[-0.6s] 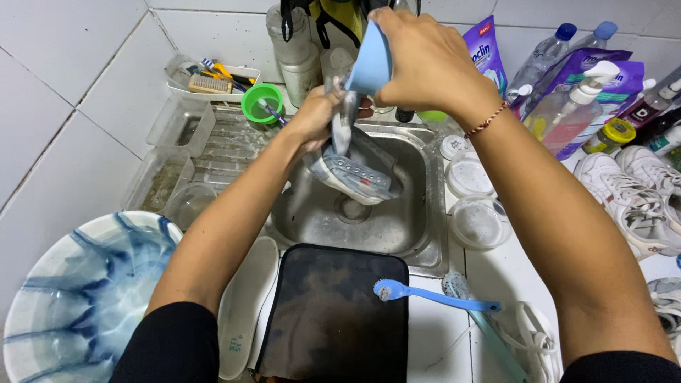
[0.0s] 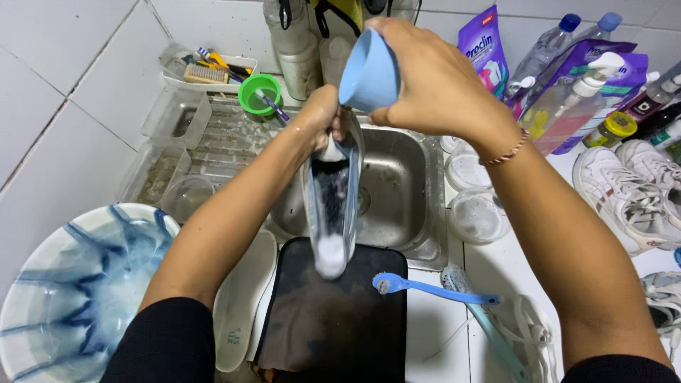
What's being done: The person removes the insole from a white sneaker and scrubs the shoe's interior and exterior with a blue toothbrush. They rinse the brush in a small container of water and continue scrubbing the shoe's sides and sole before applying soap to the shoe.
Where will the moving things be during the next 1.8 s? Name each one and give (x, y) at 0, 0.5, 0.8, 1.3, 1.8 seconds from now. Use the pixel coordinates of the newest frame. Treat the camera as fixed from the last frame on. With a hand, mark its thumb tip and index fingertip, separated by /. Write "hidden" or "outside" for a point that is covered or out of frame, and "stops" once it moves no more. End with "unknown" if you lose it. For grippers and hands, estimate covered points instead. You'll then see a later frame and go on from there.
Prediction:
white and grey sneaker: (332, 191) (338, 249) (342, 238) (339, 249) (341, 252)
light blue plastic cup: (369, 72) (378, 146) (377, 169) (359, 174) (345, 180)
left hand: (346, 103)/(341, 108) (356, 168)/(359, 179) (346, 212)/(344, 203) (354, 200)/(357, 200) (350, 210)/(352, 200)
right hand: (376, 121)/(371, 27) (379, 184)/(379, 117) (378, 200)/(377, 141) (373, 201)/(351, 147) (367, 200)/(333, 150)

